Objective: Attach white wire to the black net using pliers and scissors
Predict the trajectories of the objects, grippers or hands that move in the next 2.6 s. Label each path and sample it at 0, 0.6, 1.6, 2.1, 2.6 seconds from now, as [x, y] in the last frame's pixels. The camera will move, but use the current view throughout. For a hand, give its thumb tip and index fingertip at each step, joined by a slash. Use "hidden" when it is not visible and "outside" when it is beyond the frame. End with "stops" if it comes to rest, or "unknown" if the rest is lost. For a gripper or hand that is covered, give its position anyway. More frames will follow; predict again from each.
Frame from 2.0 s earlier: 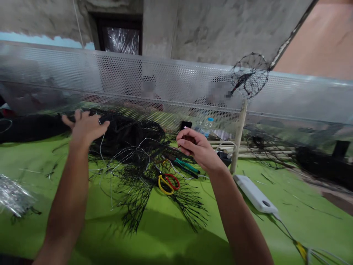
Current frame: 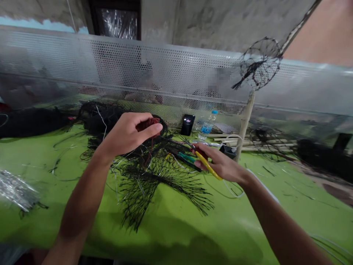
scissors with red and yellow handles: [204, 160] [180, 162] [251, 181] [284, 189] [284, 189]
reddish-brown twine bundle: [149, 124] [155, 132] [156, 141] [176, 149] [261, 157]
left hand: [162, 126]/[151, 136] [168, 136]/[159, 141] [171, 147]/[164, 146] [177, 154]/[180, 147] [133, 163]/[140, 158]
right hand: [191, 161]/[196, 159] [172, 163]/[178, 162] unknown

